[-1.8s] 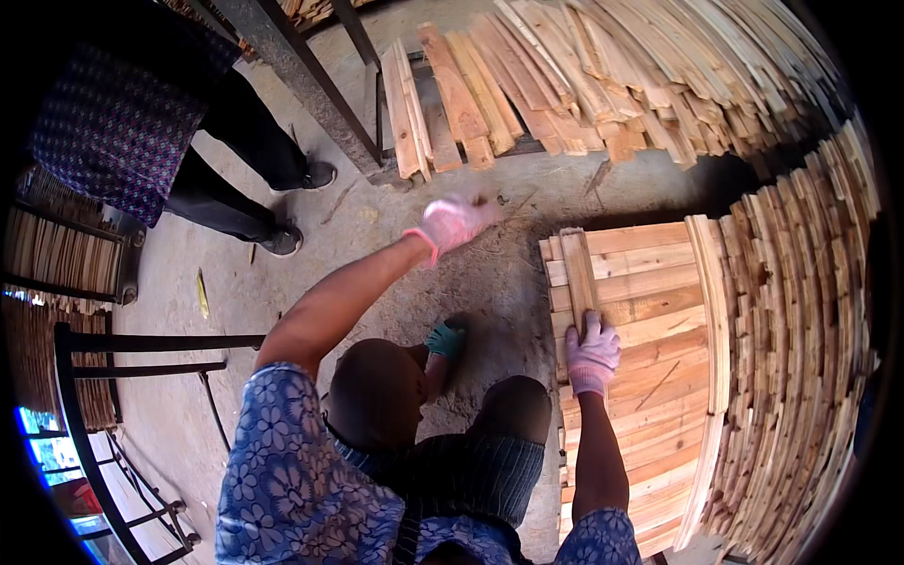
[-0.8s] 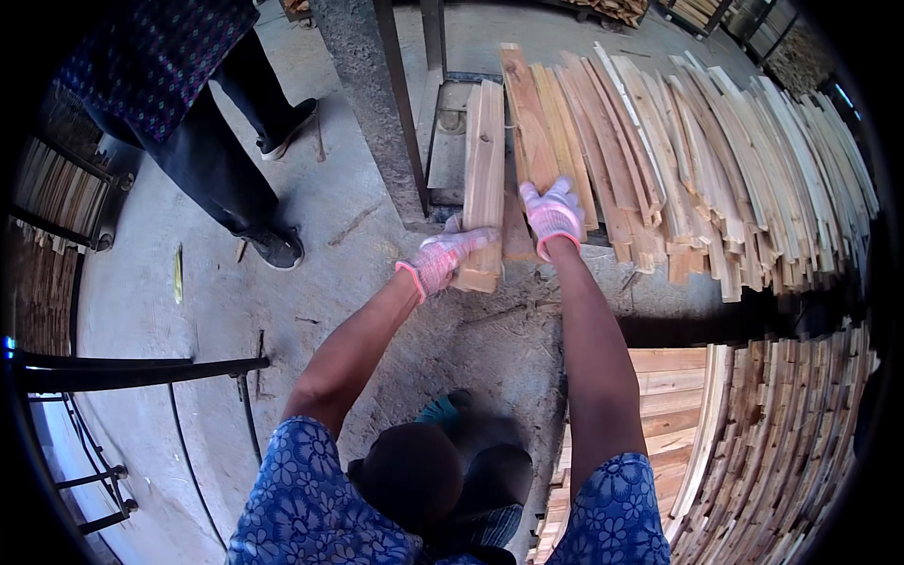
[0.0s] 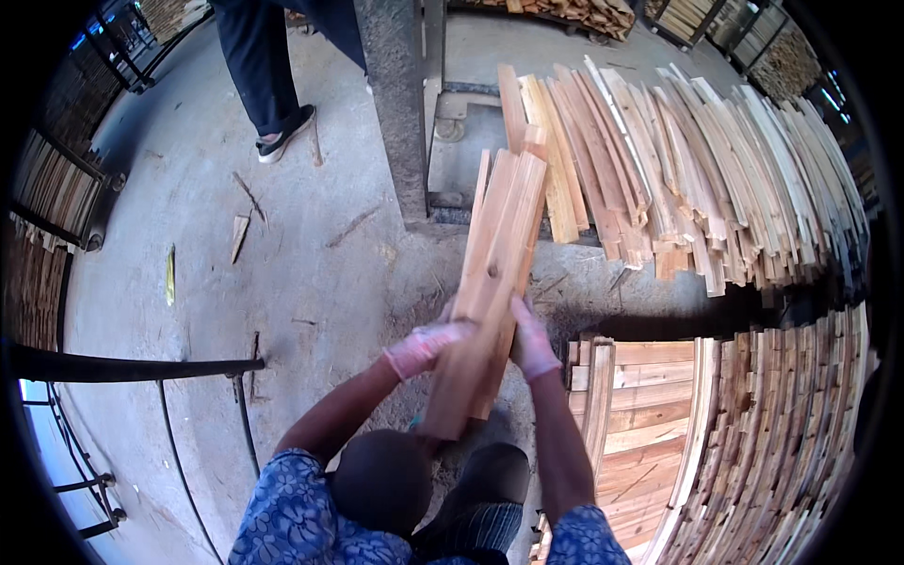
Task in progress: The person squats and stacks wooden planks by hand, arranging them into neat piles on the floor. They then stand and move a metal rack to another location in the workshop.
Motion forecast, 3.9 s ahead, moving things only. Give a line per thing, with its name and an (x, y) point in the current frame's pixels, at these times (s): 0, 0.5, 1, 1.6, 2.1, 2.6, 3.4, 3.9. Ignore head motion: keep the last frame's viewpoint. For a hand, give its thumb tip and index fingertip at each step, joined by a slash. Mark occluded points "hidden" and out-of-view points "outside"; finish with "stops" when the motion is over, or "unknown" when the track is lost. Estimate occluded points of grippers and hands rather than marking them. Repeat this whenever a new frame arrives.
small bundle of wooden planks: (492, 285) (592, 376) (644, 466) (645, 464) (649, 436) (657, 400) (658, 407) (633, 447)
left hand: (475, 328)/(473, 312) (525, 435)/(535, 353) (632, 439)/(651, 404) (644, 384)/(663, 349) (627, 370)/(654, 354) (648, 384)/(660, 348) (620, 387)/(654, 365) (617, 389)/(652, 365)
right hand: (510, 310)/(513, 296) (566, 382)/(580, 369) (629, 475)/(617, 486) (633, 478)/(654, 490) (635, 399)/(662, 414) (663, 379)/(683, 379) (682, 391)/(706, 386) (625, 474)/(642, 495)

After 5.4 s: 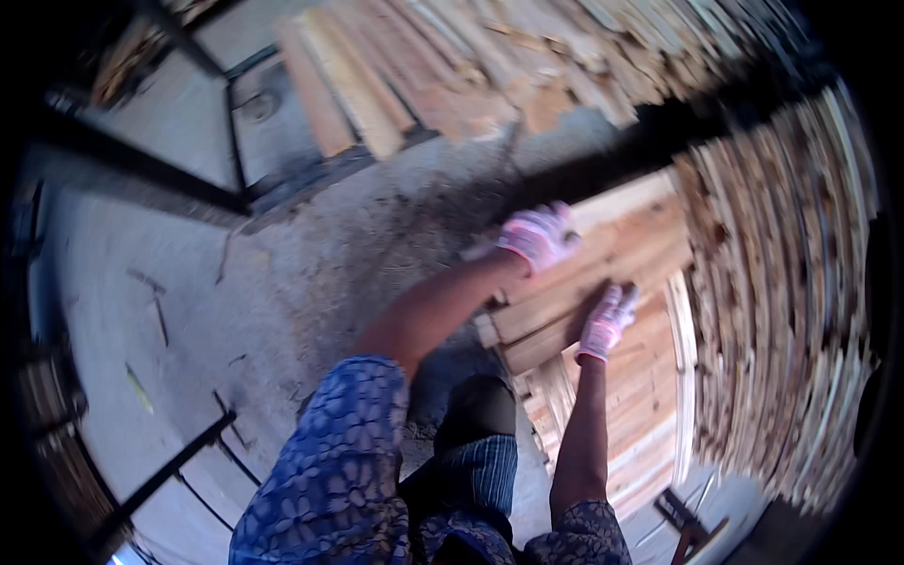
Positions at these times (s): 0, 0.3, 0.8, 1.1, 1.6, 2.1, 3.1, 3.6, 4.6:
small bundle of wooden planks: (590, 268) (602, 283) (583, 282) stops
thick bundle of reddish planks: (388, 71) (388, 71) (413, 56) (416, 57) (384, 115) (387, 196) (617, 422) (632, 452) (651, 467)
left hand: (593, 252)/(574, 225) (563, 205)/(560, 172) (386, 75)/(398, 88) (396, 67)/(411, 73) (375, 122)/(368, 133) (360, 222)/(358, 218) (592, 429)/(595, 406) (619, 447)/(619, 423) (600, 414)/(632, 375)
right hand: (620, 304)/(645, 307) (624, 271)/(644, 261) (454, 96)/(509, 57) (453, 96)/(506, 59) (443, 129)/(457, 131) (446, 214)/(431, 209) (640, 456)/(624, 423) (629, 477)/(625, 479) (631, 505)/(628, 487)

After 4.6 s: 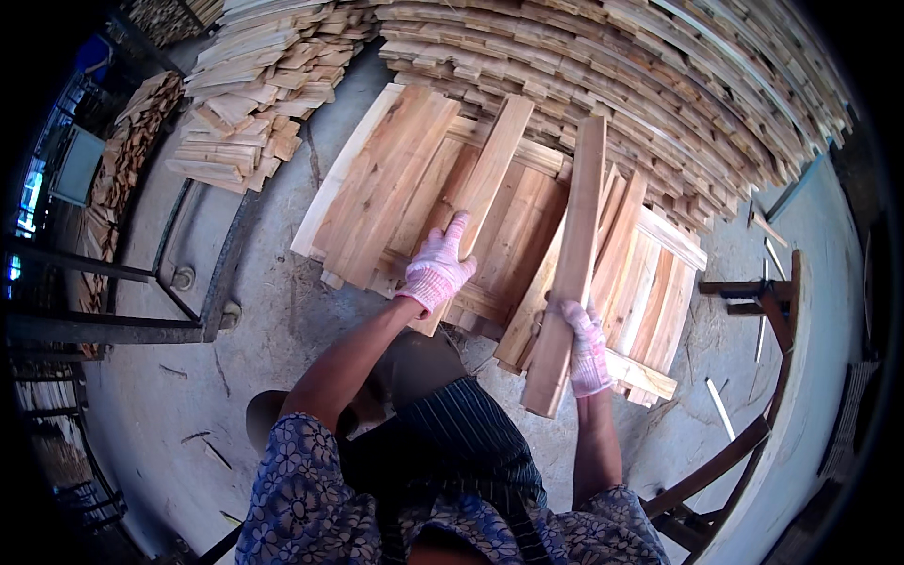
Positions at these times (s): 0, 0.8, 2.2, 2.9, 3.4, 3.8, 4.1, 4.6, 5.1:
thick bundle of reddish planks: (572, 254) (561, 240) (573, 274) (586, 278) (587, 284) (527, 248) (508, 227) (572, 274) (578, 275)
left hand: (472, 262)/(461, 213) (331, 194)/(326, 198) (361, 192)/(347, 170) (531, 247)/(504, 234) (495, 248)/(492, 211) (462, 238)/(452, 207) (416, 238)/(407, 209) (428, 229)/(410, 201) (567, 293)/(554, 253)
right hand: (573, 301)/(566, 290) (484, 198)/(508, 185) (541, 212)/(572, 186) (597, 273)/(636, 267) (594, 292)/(627, 263) (506, 235)/(535, 213) (493, 221)/(515, 206) (572, 245)/(598, 227) (585, 274)/(599, 264)

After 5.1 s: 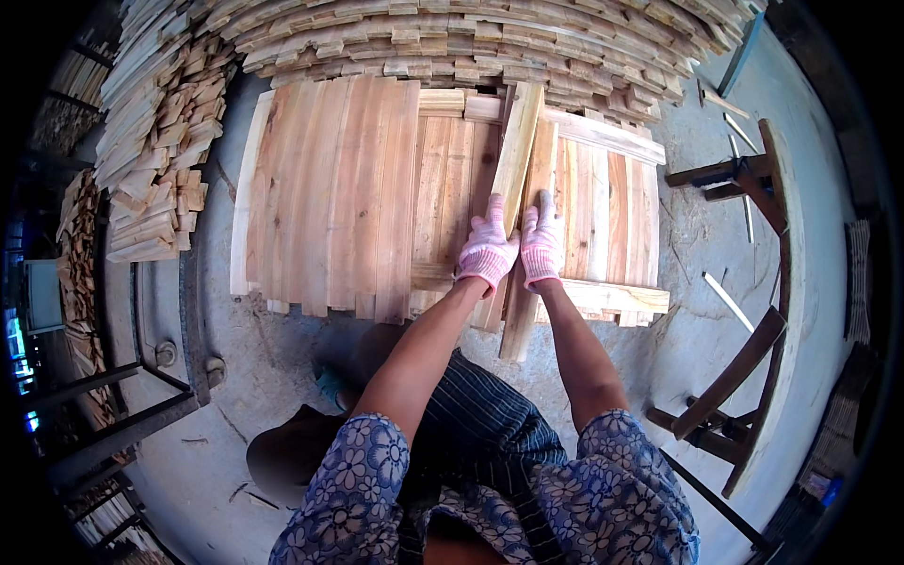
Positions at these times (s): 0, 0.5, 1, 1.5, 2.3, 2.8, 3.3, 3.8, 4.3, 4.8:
thick bundle of reddish planks: (523, 212) (495, 207) (452, 191) (413, 188) (390, 190) stops
bundle of pale planks: (148, 233) (148, 233) (148, 233) (148, 233) (148, 236) (150, 271) (189, 322) (217, 298) (550, 212) (550, 212)
left hand: (514, 235)/(488, 197) (444, 225)/(419, 188) (434, 233)/(420, 199) (257, 212)/(242, 210) (162, 228)/(176, 248) (167, 276)/(184, 289) (204, 336)/(214, 337) (226, 385)/(225, 340) (529, 238)/(483, 212) (519, 242)/(487, 216)
right hand: (529, 209)/(542, 193) (519, 205)/(545, 169) (460, 172)/(485, 139) (460, 163)/(479, 142) (172, 203)/(191, 157) (180, 264)/(196, 230) (191, 313)/(205, 307) (227, 328)/(233, 283) (566, 196)/(551, 188) (587, 213)/(609, 206)

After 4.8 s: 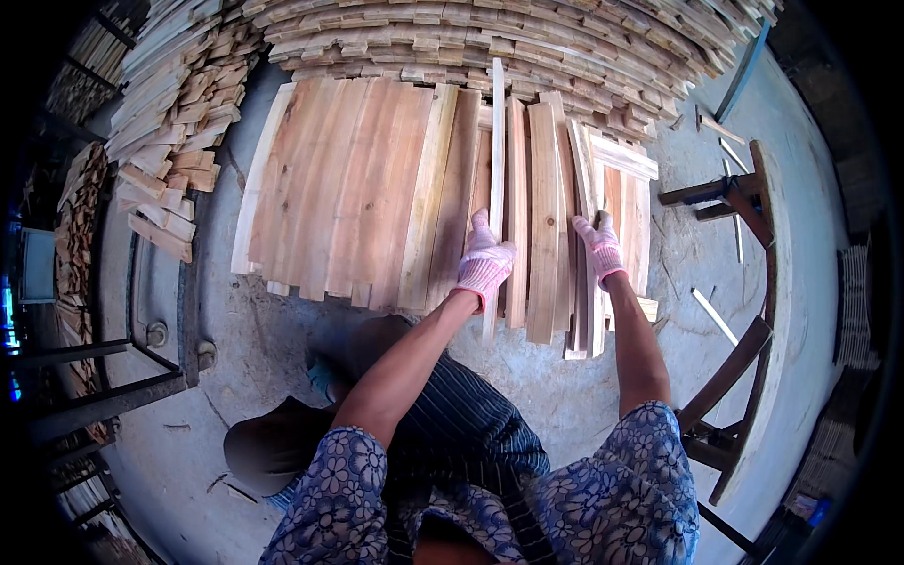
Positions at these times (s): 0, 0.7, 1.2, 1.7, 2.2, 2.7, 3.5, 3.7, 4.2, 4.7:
bundle of pale planks: (544, 219) (523, 211) (508, 200) (559, 203) (525, 208) (481, 214) stops
pair of long narrow wood strips: (494, 198) (486, 193) (365, 180) (328, 176) (344, 184) (334, 213) (317, 316) (358, 335) (366, 305) (302, 305)
narrow pale wooden slat: hidden hidden (564, 189) (564, 189) (564, 189) (585, 238) (435, 164) (425, 184) (361, 78) (371, 91)
left hand: (513, 244)/(484, 220) (502, 221)/(461, 188) (371, 229)/(349, 189) (337, 216)/(317, 183) (362, 193)/(329, 160) (349, 191)/(309, 173) (326, 303)/(325, 301) (360, 325)/(358, 324) (382, 295)/(383, 292) (337, 295)/(325, 294)
right hand: (579, 222)/(600, 217) (531, 214)/(560, 187) (494, 197)/(520, 170) (542, 182)/(567, 151) (520, 185)/(536, 167) (566, 207)/(591, 180) (451, 192)/(442, 151) (421, 198)/(413, 163) (366, 97)/(352, 70) (358, 102)/(346, 82)

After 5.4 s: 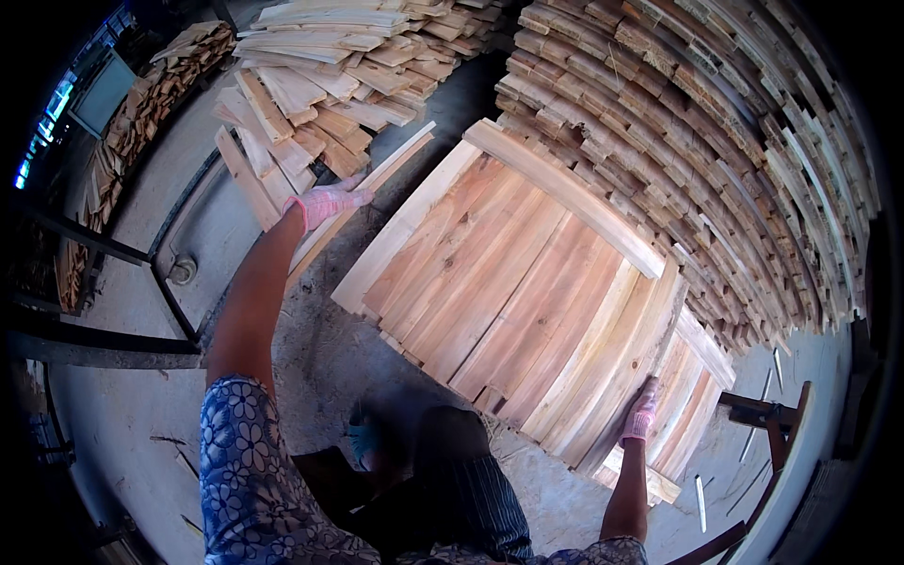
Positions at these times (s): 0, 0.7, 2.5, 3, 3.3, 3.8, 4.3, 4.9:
pair of long narrow wood strips: (353, 201) (385, 223) (468, 323) stops
few flat wooden planks: (251, 177) (251, 177) (229, 196) (258, 155) (237, 189) (223, 225) (178, 271) (189, 463)
few brownish wooden planks: hidden hidden (218, 154) (218, 154) (218, 154) (220, 179) (242, 188) (609, 407)
left hand: (377, 198)/(367, 174) (405, 196)/(393, 182) (271, 199)/(263, 199) (292, 137)/(283, 153) (271, 178)/(274, 190) (278, 209)/(269, 222) (216, 257)/(237, 253) (176, 415)/(205, 398)
right hand: (656, 381)/(648, 379) (657, 382)/(651, 382) (498, 368)/(499, 333) (502, 375)/(508, 345) (499, 373)/(504, 345) (304, 203)/(291, 151) (292, 217)/(293, 184) (592, 461)/(627, 419)

